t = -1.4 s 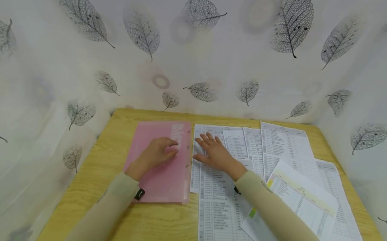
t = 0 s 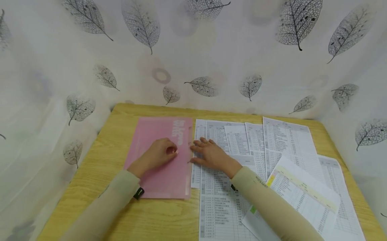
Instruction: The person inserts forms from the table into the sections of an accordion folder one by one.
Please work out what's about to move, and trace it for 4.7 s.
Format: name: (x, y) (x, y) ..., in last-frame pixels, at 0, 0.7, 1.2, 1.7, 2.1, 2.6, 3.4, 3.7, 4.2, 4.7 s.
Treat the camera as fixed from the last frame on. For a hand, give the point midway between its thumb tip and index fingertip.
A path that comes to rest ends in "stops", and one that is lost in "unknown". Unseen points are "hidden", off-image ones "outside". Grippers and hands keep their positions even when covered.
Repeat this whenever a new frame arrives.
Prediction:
pink plastic accordion folder: (160, 157) (160, 156) (160, 157) (159, 156) (151, 161) (150, 161) (151, 161) (154, 162) (159, 160) (159, 158)
left hand: (176, 154) (174, 154) (173, 151) (184, 146) (181, 148) (174, 150) (164, 157) (168, 157) (173, 155) (173, 154)

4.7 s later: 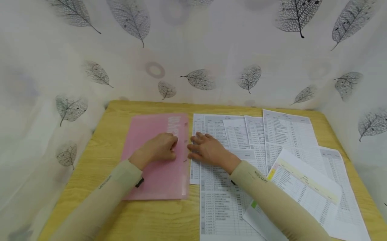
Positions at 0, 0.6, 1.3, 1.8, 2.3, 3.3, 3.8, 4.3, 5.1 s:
left hand: (171, 151) (178, 143) (181, 142) (170, 132) (161, 127) (166, 132) stops
right hand: (188, 152) (186, 150) (186, 150) (187, 150) (186, 150) (186, 150) (203, 144) (274, 138) (320, 155)

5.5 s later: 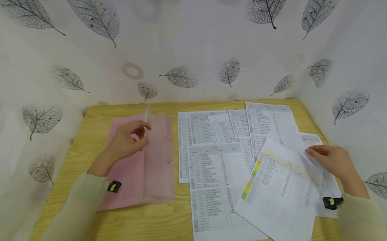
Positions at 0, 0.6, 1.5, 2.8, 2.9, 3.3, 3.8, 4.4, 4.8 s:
paper form with yellow and green highlights: (281, 187) (280, 187) (277, 189) (266, 170) (263, 168) (252, 163) (243, 155) (232, 146) (225, 142)
right hand: (311, 150) (309, 159) (310, 166) (292, 135) unknown

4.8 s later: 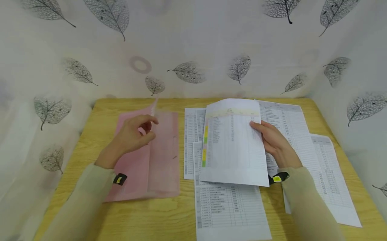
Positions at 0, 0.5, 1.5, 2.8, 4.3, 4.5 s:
paper form with yellow and green highlights: (233, 141) (229, 148) (212, 138) (176, 144) (155, 150) (154, 150)
right hand: (249, 121) (246, 132) (228, 124) (192, 124) (177, 131) (175, 132)

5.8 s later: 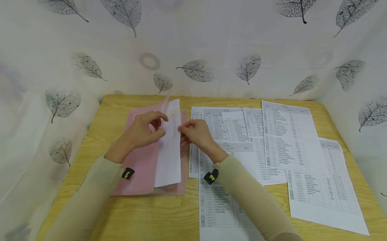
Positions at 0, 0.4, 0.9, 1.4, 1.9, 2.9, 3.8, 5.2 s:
right hand: (177, 130) (172, 134) (174, 135) (174, 136) (177, 135) (265, 122) (317, 127) (316, 138)

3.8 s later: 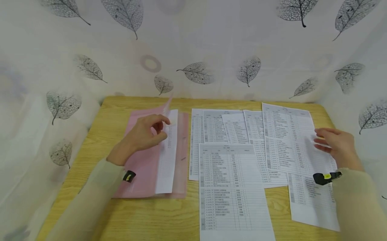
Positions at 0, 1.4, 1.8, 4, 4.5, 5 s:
creased black-and-white printed form: (292, 138) (292, 138) (293, 138) hidden hidden (285, 122)
right hand: (317, 129) (316, 141) (318, 142) unknown

